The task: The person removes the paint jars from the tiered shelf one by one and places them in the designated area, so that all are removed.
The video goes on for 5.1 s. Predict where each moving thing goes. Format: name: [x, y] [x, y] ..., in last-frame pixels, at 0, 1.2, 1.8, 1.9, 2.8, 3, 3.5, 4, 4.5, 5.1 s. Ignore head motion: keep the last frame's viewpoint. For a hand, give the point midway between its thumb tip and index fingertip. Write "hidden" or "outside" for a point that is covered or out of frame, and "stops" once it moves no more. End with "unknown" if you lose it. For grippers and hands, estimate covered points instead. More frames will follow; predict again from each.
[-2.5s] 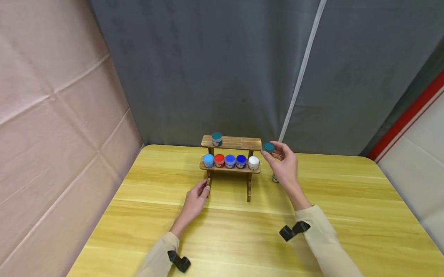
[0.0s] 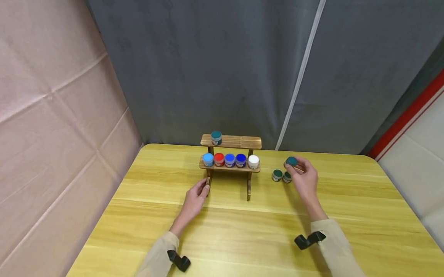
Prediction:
dark teal paint jar: [291, 163] [304, 173] [303, 176] [302, 177] stops
right hand: [291, 161] [304, 172] [303, 175] [303, 176] [301, 178] [302, 178] [303, 176] [304, 172] [303, 166] [300, 162]

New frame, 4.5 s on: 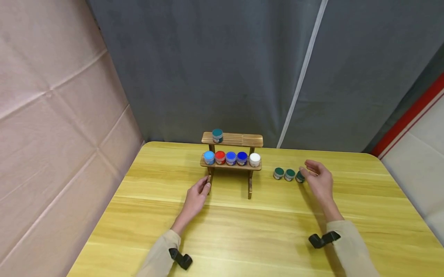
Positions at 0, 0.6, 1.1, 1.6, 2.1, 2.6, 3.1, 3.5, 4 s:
right hand: [305, 164] [302, 160] [298, 156] [295, 155] [291, 153] [285, 151] [275, 148] [268, 146] [262, 143]

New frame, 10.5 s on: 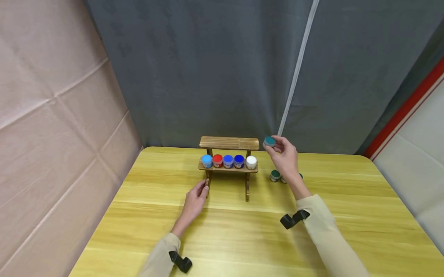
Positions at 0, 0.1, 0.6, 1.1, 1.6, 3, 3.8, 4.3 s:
teal paint jar: [269, 142] [270, 144] [278, 151] [284, 156] [292, 161] [311, 170] [312, 176] [310, 178]
right hand: [269, 142] [270, 143] [279, 150] [286, 156] [293, 160] [312, 170] [314, 176] [311, 179]

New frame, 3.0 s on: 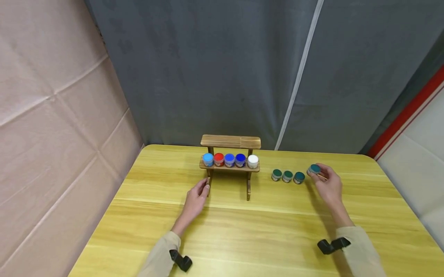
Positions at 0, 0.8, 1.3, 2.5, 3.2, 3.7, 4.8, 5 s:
teal paint jar: [314, 170] [314, 176] [313, 178] stops
right hand: [315, 169] [317, 175] [313, 178] [315, 176] [315, 169] [309, 166] [285, 167] [279, 167]

